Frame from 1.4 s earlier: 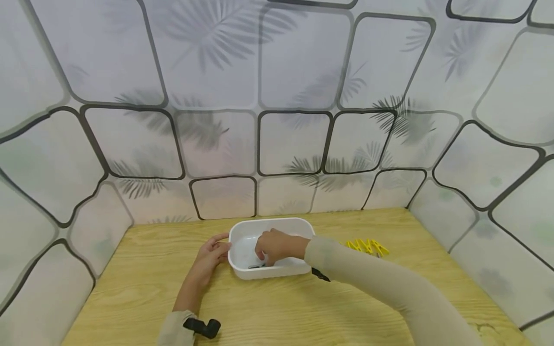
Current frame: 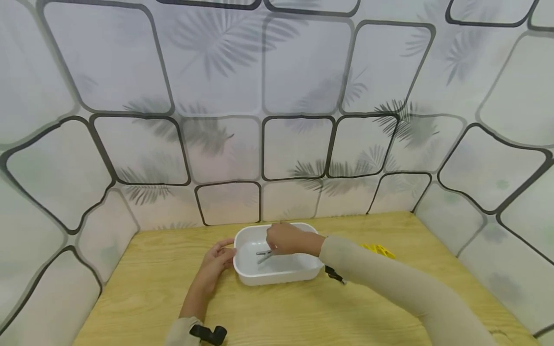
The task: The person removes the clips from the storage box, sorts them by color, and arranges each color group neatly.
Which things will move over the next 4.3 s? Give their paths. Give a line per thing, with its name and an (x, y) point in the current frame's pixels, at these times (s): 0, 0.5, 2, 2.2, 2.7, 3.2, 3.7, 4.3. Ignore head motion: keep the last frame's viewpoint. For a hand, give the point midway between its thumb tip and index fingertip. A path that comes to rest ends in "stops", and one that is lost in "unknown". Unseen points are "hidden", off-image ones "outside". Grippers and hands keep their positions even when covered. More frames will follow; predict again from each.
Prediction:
grey clothespin: (266, 255) (296, 242) (399, 258) (402, 262) (397, 266) stops
right hand: (275, 251) (304, 243) (406, 264) (408, 269) (403, 276) stops

